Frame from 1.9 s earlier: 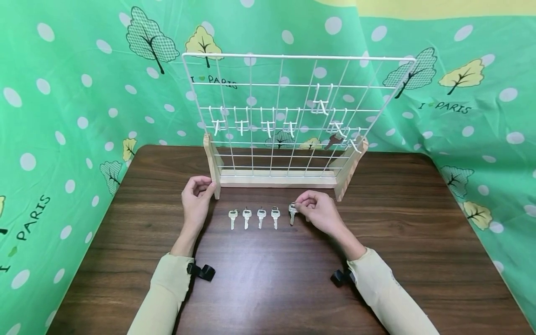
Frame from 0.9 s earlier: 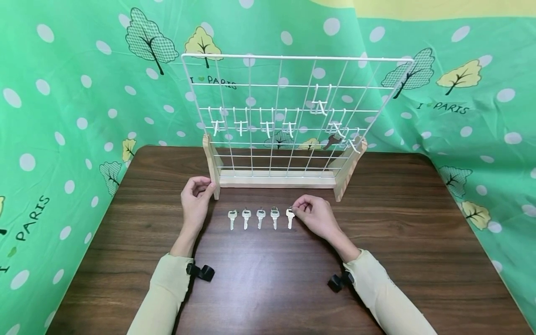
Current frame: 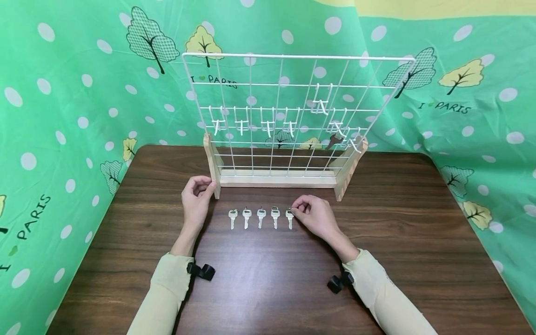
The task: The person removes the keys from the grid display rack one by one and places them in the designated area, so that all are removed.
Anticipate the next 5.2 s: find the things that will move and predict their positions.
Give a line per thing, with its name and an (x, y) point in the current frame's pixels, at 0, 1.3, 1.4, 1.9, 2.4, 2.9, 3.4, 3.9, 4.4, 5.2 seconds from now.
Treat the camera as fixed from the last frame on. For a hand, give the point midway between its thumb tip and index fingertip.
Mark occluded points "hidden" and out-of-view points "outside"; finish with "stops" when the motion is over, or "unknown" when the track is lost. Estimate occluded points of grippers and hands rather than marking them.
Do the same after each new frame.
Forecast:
right hand: (302, 210) (304, 205) (305, 203) (313, 188) (330, 173) (344, 158) (351, 140) (341, 137) (345, 137) (351, 138)

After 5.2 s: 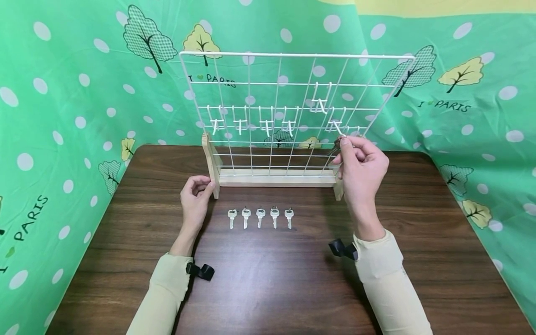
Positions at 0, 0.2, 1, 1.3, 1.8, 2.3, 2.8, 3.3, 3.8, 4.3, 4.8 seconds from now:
silver key with ring: (337, 145) (338, 146) (327, 165) (322, 171) (318, 183) (315, 191) (308, 201) (305, 208) (303, 213) stops
right hand: (350, 137) (353, 138) (341, 155) (336, 162) (331, 174) (330, 183) (320, 193) (316, 200) (313, 206) stops

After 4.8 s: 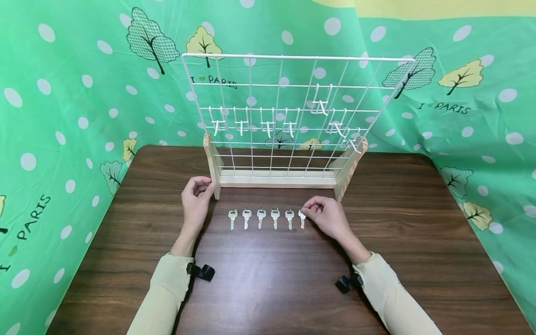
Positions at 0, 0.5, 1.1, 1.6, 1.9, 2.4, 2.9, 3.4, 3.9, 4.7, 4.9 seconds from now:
right hand: (312, 211) (313, 211) (313, 211) (315, 210) (315, 209) (321, 196) (340, 179) (352, 165) (361, 153) (358, 147) (358, 147)

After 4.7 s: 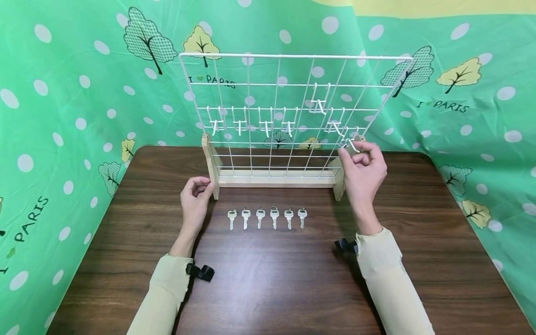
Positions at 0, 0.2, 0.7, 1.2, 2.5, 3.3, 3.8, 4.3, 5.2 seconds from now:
silver key with ring: (343, 152) (342, 151) (342, 153) (343, 153) (349, 161) (347, 174) (341, 185) (337, 192) (324, 204)
right hand: (357, 146) (357, 146) (356, 146) (357, 147) (368, 154) (365, 167) (359, 177) (353, 185) (336, 196)

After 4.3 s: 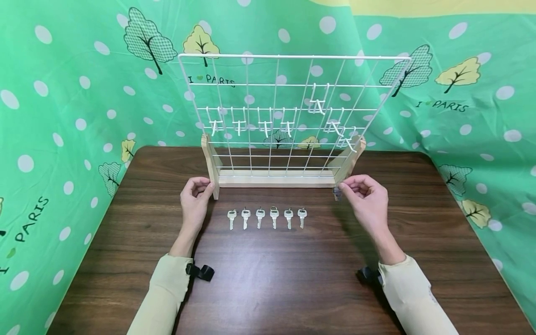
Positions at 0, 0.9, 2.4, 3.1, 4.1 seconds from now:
silver key with ring: (337, 192) (324, 204) (316, 217) stops
right hand: (353, 184) (336, 195) (327, 210) stops

